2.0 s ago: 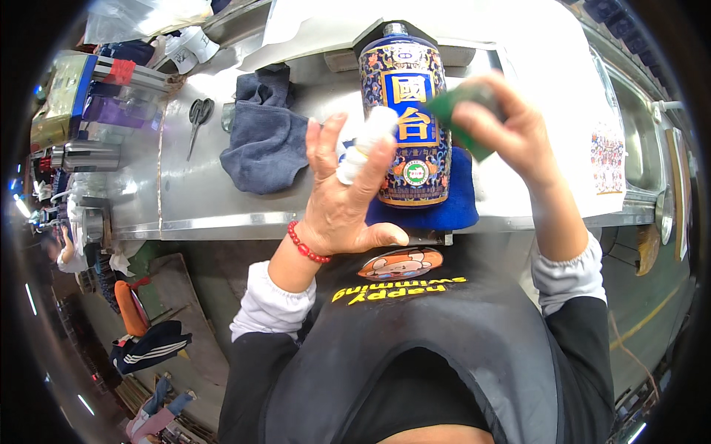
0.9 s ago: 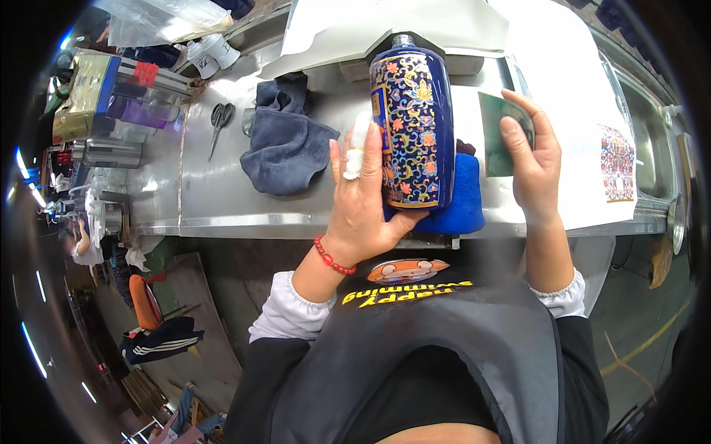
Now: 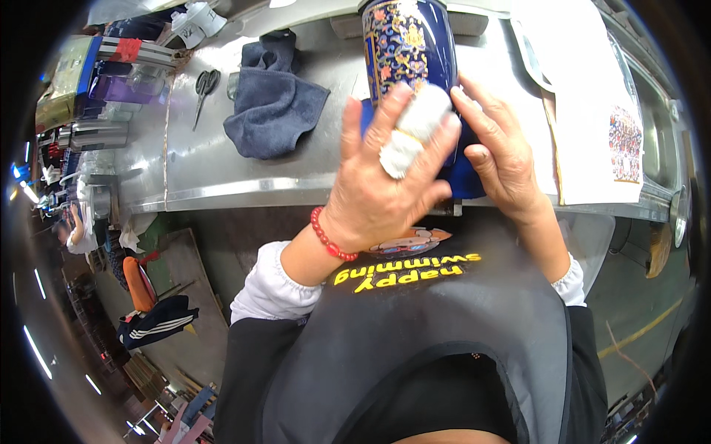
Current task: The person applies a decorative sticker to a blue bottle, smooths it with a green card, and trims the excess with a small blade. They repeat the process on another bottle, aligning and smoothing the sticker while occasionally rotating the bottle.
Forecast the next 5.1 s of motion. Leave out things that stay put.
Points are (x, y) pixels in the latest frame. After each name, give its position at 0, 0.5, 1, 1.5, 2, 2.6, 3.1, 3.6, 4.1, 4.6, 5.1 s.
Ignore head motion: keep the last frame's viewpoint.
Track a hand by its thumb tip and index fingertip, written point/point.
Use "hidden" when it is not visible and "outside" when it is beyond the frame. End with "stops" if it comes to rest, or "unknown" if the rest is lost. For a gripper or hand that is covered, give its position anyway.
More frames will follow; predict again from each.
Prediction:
blue ceramic bottle: (411, 78) (411, 80) (415, 77) (414, 86) (416, 92) (412, 79) (411, 78) (412, 78) (412, 76) (413, 65) (414, 61)
green scraper card: hidden hidden hidden hidden hidden (532, 117) (484, 82) (504, 50) (461, 173) (476, 3) (492, 50)
left hand: (439, 188)/(444, 120) (460, 200)/(404, 60) (478, 145)/(423, 23) (451, 203)/(426, 101) (442, 212)/(422, 117) (445, 206)/(425, 131) (420, 166)/(369, 88) (422, 169)/(379, 83) (430, 180)/(378, 79) (404, 87)/(417, 25) (411, 44)/(427, 3)
right hand: (457, 148)/(451, 92) (461, 143)/(456, 89) (450, 147)/(452, 93) (453, 148)/(458, 89) (460, 143)/(466, 83) (510, 98)/(515, 61) (472, 65)/(472, 53) (482, 49)/(483, 35) (460, 181)/(453, 158) outside (488, 31)/(483, 29)

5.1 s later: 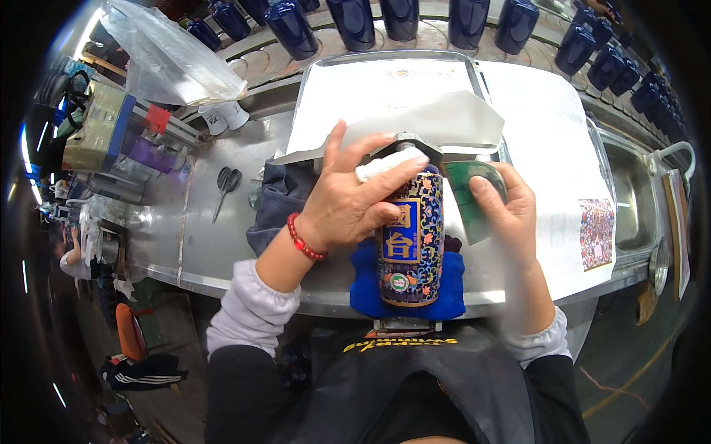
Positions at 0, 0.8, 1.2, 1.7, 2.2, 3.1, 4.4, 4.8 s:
green scraper card: (474, 198) (402, 190) (445, 235) (457, 190) (456, 229) (434, 293) (461, 270) (437, 274)
left hand: (410, 216)/(426, 165) (409, 299)/(364, 228) (417, 318)/(400, 225) (414, 249)/(390, 174) (381, 245)/(370, 187) (403, 292)/(370, 195) (449, 293)/(403, 195) (433, 318)/(384, 228)
right hand: (473, 182)/(469, 175) (417, 195)/(399, 179) (446, 231)/(432, 216) (457, 197)/(455, 178) (451, 231)/(451, 212) (444, 301)/(433, 289) (461, 258)/(460, 247) (444, 263)/(435, 253)

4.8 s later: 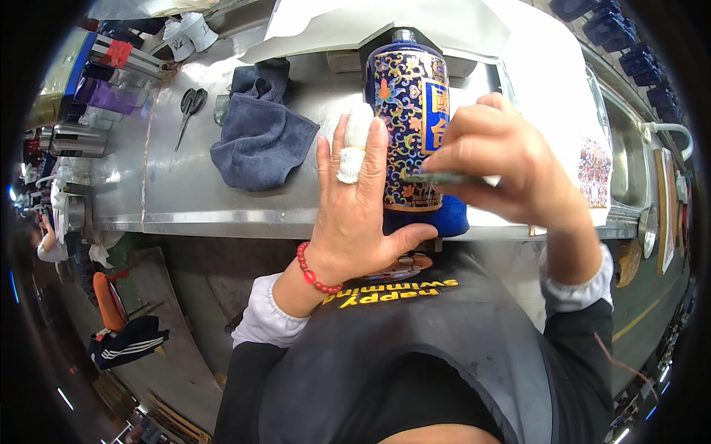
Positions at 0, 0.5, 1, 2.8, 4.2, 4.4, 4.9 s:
blue ceramic bottle: (409, 124) (406, 127) (409, 127) (413, 119) (409, 111) (411, 114) (416, 100)
green scraper card: (442, 178) (429, 110) (479, 186) (485, 165) (482, 94) (482, 91) (486, 109)
left hand: (436, 235)/(380, 118) (420, 225)/(362, 124) (417, 213)/(369, 114) (482, 219)/(445, 115) (433, 170)/(384, 85) (433, 194)/(417, 116) (442, 174)/(398, 92)
right hand: (450, 166)/(441, 150) (441, 138)/(427, 115) (460, 214)/(450, 199) (475, 157)/(481, 152) (484, 86)/(472, 76) (487, 77)/(478, 67) (458, 100)/(447, 89)

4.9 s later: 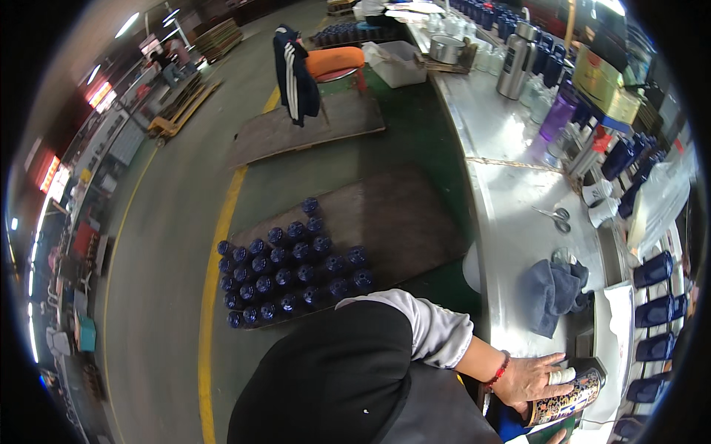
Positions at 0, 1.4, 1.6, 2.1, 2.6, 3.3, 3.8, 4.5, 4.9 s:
green scraper card: (555, 431) hidden (553, 433) (519, 440) (517, 436) (519, 436) (520, 434) hidden hidden
left hand: (520, 418)/(572, 386) (539, 412)/(564, 402) (525, 415)/(570, 390) (512, 408)/(559, 381) (507, 424)/(545, 410) (539, 426)/(592, 380) (547, 422)/(591, 382) (510, 416)/(555, 392) (518, 408)/(556, 374)
right hand: (562, 415)/(564, 407) (553, 382)/(557, 373) (553, 395)/(558, 386) (528, 440)/(533, 436) (526, 433)/(528, 428) (528, 433)/(529, 429) (530, 431)/(530, 428) outside outside

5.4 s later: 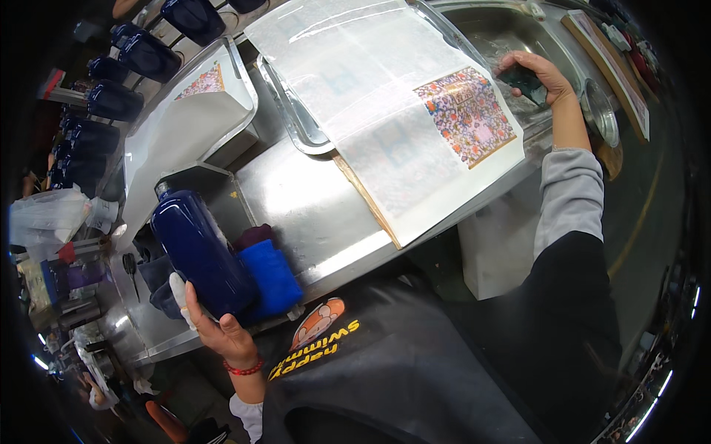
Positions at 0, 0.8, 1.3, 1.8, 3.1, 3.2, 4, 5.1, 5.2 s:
blue ceramic bottle: (202, 253) (203, 253) (204, 252) (204, 252) (212, 247) (210, 250) (170, 276) stops
green scraper card: (522, 81) (516, 97) (522, 101) hidden hidden hidden hidden hidden hidden
colorful floral decal sticker: (467, 115) (475, 112) (485, 113) (489, 113) (533, 57) (528, 43) (168, 284) (228, 243) (228, 243)
right hand: (510, 55)/(504, 67) (483, 76)/(481, 82) (488, 80)/(499, 84) (498, 80)/(509, 79) (534, 31)/(542, 28) (534, 20)/(540, 16) (136, 245)/(122, 253) (202, 196)/(218, 188) (202, 194)/(219, 186)

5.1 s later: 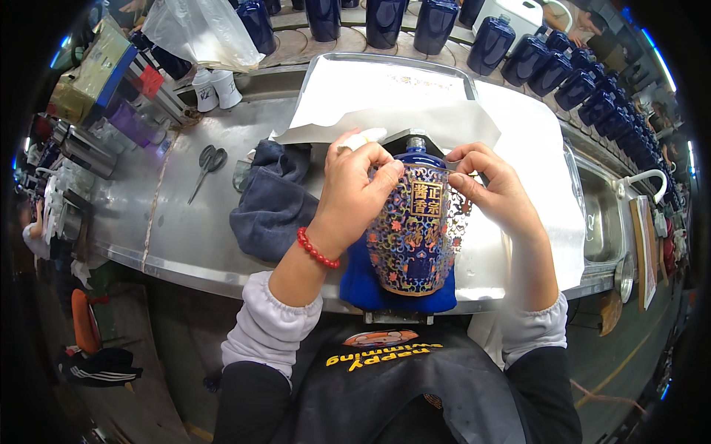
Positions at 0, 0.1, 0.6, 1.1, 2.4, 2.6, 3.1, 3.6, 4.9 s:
blue ceramic bottle: (414, 220) (414, 220) (404, 217) (415, 218) (396, 209) (397, 210) (395, 222) (412, 219) (406, 220)
colorful floral decal sticker: (417, 228) (415, 227) (419, 223) (436, 223) (434, 218) (434, 219) (406, 222) (416, 220) (428, 217)
left hand: (399, 167)/(390, 172) (399, 167)/(389, 172) (415, 259)/(385, 185) (422, 285)/(394, 224) (428, 241)/(391, 170) (429, 239)/(389, 167) (411, 271)/(404, 183) unknown
right hand: (449, 179)/(457, 184) (449, 177)/(457, 183) (471, 173)/(451, 172) (473, 191)/(461, 180) (482, 188)/(485, 190) (479, 187)/(481, 189) (446, 261)/(458, 192) (434, 285)/(448, 197) (439, 276)/(456, 192)

